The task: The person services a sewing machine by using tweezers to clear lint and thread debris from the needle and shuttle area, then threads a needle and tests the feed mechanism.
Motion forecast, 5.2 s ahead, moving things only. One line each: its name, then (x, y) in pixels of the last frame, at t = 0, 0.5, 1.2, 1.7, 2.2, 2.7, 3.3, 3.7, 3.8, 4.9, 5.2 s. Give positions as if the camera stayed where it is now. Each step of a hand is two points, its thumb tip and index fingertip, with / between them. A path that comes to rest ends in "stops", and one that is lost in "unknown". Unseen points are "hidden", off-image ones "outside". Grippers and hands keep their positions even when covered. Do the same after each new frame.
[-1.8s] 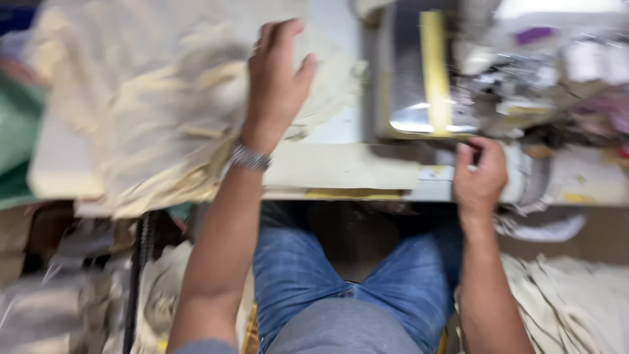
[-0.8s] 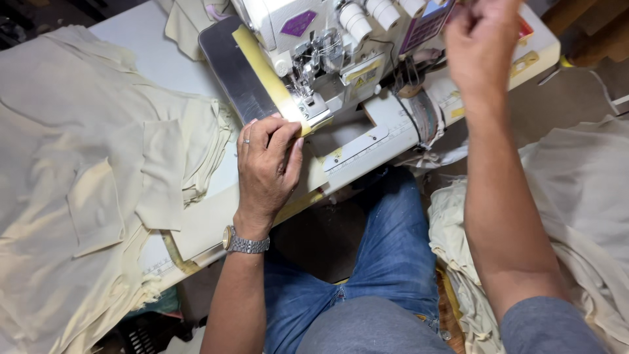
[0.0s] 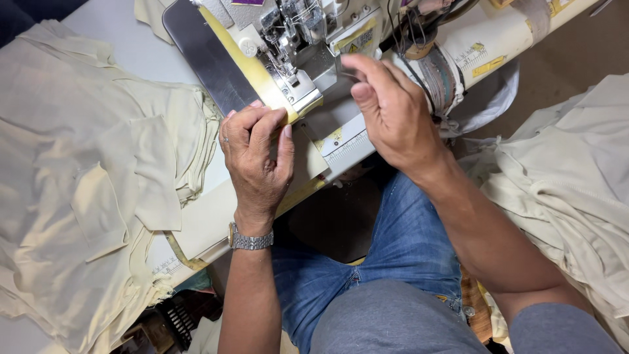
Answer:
metal tweezers: (351, 76) (327, 47) (370, 96) hidden hidden hidden hidden hidden hidden (423, 118) (418, 88)
white sewing thread: hidden hidden hidden hidden (289, 60) (296, 61) (305, 63) (307, 67) (307, 68) (330, 82) (332, 81)
left hand: (283, 126)/(282, 115) (284, 125)/(282, 113) (293, 82)/(299, 72) (259, 75)/(266, 65) (287, 85)/(293, 81) (278, 26)/(281, 3) (311, 104)/(321, 106) (310, 102)/(317, 107) (311, 102)/(319, 107) (329, 176)/(337, 174) (340, 179)/(345, 167)
right hand: (359, 93)/(346, 62) (337, 54)/(331, 43) (359, 105)/(349, 95) outside outside outside outside unknown

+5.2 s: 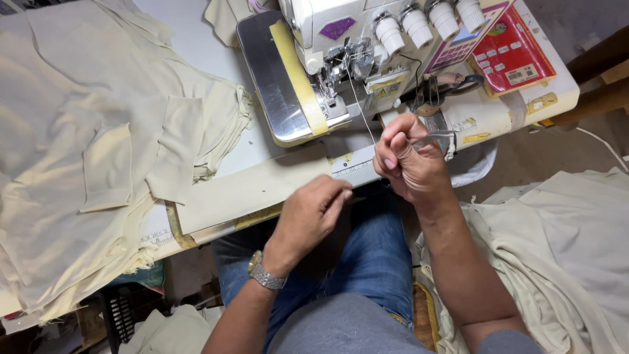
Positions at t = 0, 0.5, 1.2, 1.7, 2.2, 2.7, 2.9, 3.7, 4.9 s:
metal tweezers: (429, 138) (395, 151) (387, 153) (398, 150) (389, 160) (372, 166) (371, 163) (374, 76) (379, 100)
white sewing thread: (363, 114) (348, 110) (353, 108) (346, 112) (361, 110) (352, 117) (351, 117) (358, 93) hidden
left hand: (348, 194)/(353, 186) (357, 148)/(359, 147) (342, 153)/(341, 135) (338, 141)/(346, 140) (367, 178)/(374, 175) (346, 153)/(353, 152) (346, 152)/(351, 153) (327, 101)/(331, 101) (347, 95)/(353, 68)
right hand: (400, 134)/(389, 136) (363, 148)/(359, 118) (354, 142)/(351, 142) (376, 144)/(388, 129) (394, 173)/(394, 151) (383, 170)/(379, 162) (380, 166)/(375, 159) (384, 81)/(380, 73) (383, 104)/(380, 92)

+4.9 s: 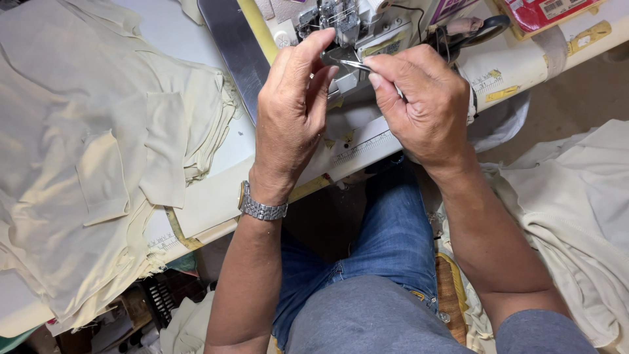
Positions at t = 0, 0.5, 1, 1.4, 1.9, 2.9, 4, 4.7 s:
metal tweezers: (370, 69) (371, 48) (370, 41) (363, 38) (359, 35) (360, 44) (336, 114) (288, 173)
white sewing thread: hidden (350, 57) (350, 57) (337, 54) (333, 54) (327, 50) (314, 66) (321, 77)
left hand: (329, 68)/(330, 34) (322, 62)/(315, 54) (316, 58)/(314, 62) (309, 68)/(313, 79) (310, 69)/(313, 78) (329, 70)/(326, 76) (310, 103)/(309, 85) (274, 171)/(277, 170)
right hand: (376, 73)/(370, 59) (382, 52)/(377, 39) (382, 45)/(377, 35) (375, 41)/(368, 32) (371, 39)/(365, 32) (367, 47)/(364, 27) (346, 120)/(338, 105) (286, 172)/(265, 149)

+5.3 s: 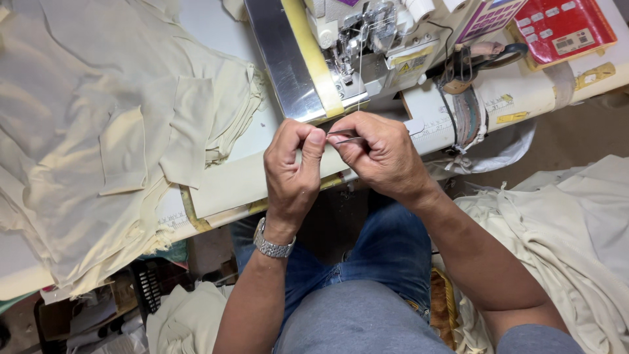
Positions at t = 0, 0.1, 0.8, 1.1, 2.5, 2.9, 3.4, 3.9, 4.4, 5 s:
metal tweezers: (348, 138) (352, 138) (357, 142) (360, 144) (362, 186) (364, 182) (403, 129) (346, 84) (344, 83) (340, 84)
white sewing thread: (360, 84) (360, 83) (366, 88) (366, 88) (356, 114) (357, 116) (385, 98) hidden hidden hidden
left hand: (317, 128)/(321, 142) (309, 126)/(323, 153) (322, 138)/(329, 139) (321, 136)/(331, 155) (340, 134)/(341, 133) (342, 138)/(343, 135) (334, 159)/(337, 149) (316, 116)/(319, 104) stops
right hand: (334, 135)/(329, 134) (336, 138)/(333, 136) (339, 143)/(334, 137) (337, 136)/(331, 137) (364, 172)/(352, 171) (363, 166)/(354, 167) (408, 110)/(399, 111) (351, 67)/(352, 77) (348, 64)/(352, 73) (345, 63)/(350, 73)

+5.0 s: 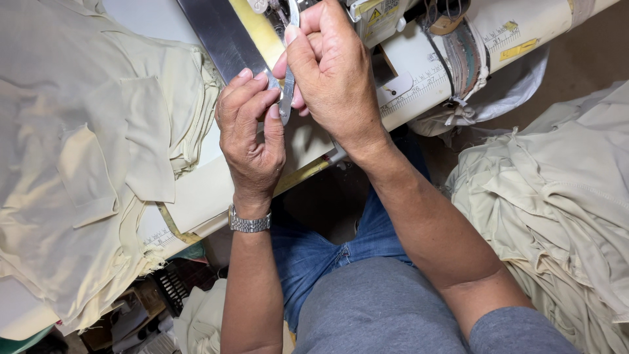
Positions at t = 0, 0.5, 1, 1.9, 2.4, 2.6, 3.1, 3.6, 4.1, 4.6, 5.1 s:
metal tweezers: (291, 59) (292, 62) (287, 58) (316, 71) (317, 66) (304, 43) (288, 20) (290, 20) (325, 50) (358, 78) hidden
white sewing thread: hidden hidden hidden hidden hidden hidden hidden hidden hidden (352, 178) (353, 102)
left hand: (271, 105)/(276, 92) (271, 106)/(275, 93) (270, 107)/(275, 94) (271, 106)/(278, 97) (272, 107)/(279, 96) (271, 106)/(278, 95) (270, 106)/(278, 96) (271, 106)/(278, 94) (278, 78)/(283, 87) (348, 209)/(344, 211) (334, 94)/(331, 97)
right hand: (290, 29)/(300, 41) (286, 35)/(297, 45) (281, 27)/(292, 37) (314, 58)/(287, 48) (310, 79)/(299, 46) (305, 54)/(302, 50) (292, 27)/(288, 37) (295, 32)/(301, 50) (298, 148)/(298, 149) (329, 95)/(319, 83) (417, 122)/(399, 123)

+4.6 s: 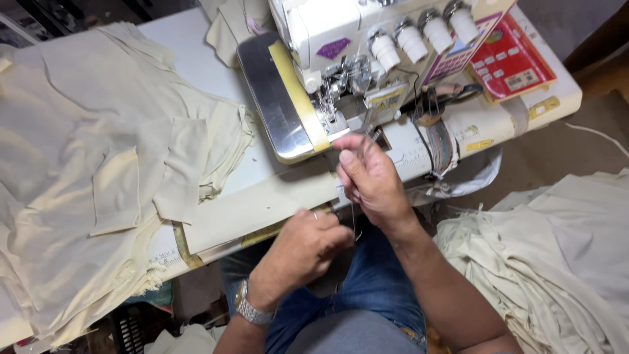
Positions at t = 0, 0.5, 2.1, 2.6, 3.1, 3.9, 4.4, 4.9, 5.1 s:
metal tweezers: (366, 144) hidden (477, 141) hidden hidden (374, 189) (328, 179) stops
white sewing thread: (354, 216) (362, 158) hidden hidden hidden (312, 131) (323, 145) (325, 148) (326, 149)
purple thread snips: hidden outside (438, 174) hidden hidden hidden hidden hidden hidden
left hand: (347, 243)/(344, 244) (350, 150)/(347, 153) (341, 145)/(335, 145) (334, 146)/(332, 146) (336, 147)/(330, 150) (305, 171)/(310, 169) (305, 161)/(312, 157) (309, 163)/(314, 158) (311, 164)/(316, 159)
right hand: (344, 152)/(336, 143) (406, 180)/(393, 179) (451, 139)/(452, 130) unknown

